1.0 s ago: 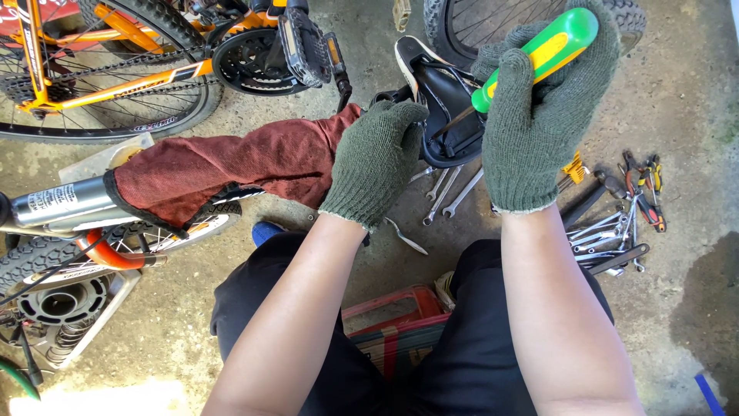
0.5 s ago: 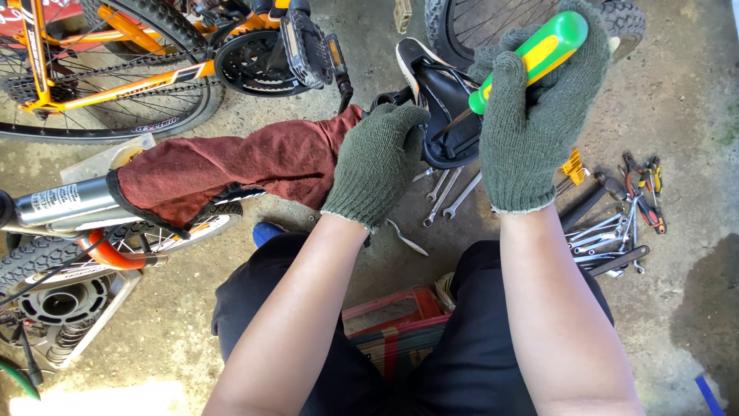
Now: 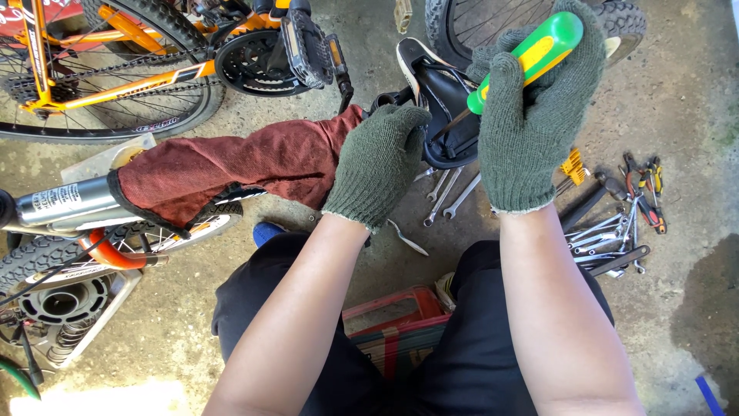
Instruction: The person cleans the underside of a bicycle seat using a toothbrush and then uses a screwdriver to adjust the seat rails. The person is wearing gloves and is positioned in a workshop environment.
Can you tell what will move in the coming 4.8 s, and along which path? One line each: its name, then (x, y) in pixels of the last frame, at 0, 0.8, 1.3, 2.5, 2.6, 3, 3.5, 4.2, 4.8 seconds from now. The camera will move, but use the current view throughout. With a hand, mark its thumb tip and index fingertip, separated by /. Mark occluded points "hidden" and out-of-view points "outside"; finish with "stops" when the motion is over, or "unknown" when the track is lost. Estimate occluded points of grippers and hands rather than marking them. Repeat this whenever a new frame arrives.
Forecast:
green and yellow screwdriver: (516, 68) (514, 70) (505, 71) (469, 62) (467, 62) (461, 62) (452, 69) (447, 71) (445, 73)
left hand: (418, 135)/(423, 120) (418, 139)/(427, 123) (451, 135)/(456, 112) (440, 129)/(447, 114) (441, 130)/(447, 115) (439, 129)/(448, 113) (438, 129)/(442, 115) stops
right hand: (507, 61)/(568, 14) (503, 65)/(563, 16) (479, 61)/(555, 17) (447, 78)/(502, 10) (452, 75)/(493, 12) (445, 89)/(482, 21) (431, 96)/(474, 29) (429, 101)/(465, 33) (430, 106)/(455, 40)

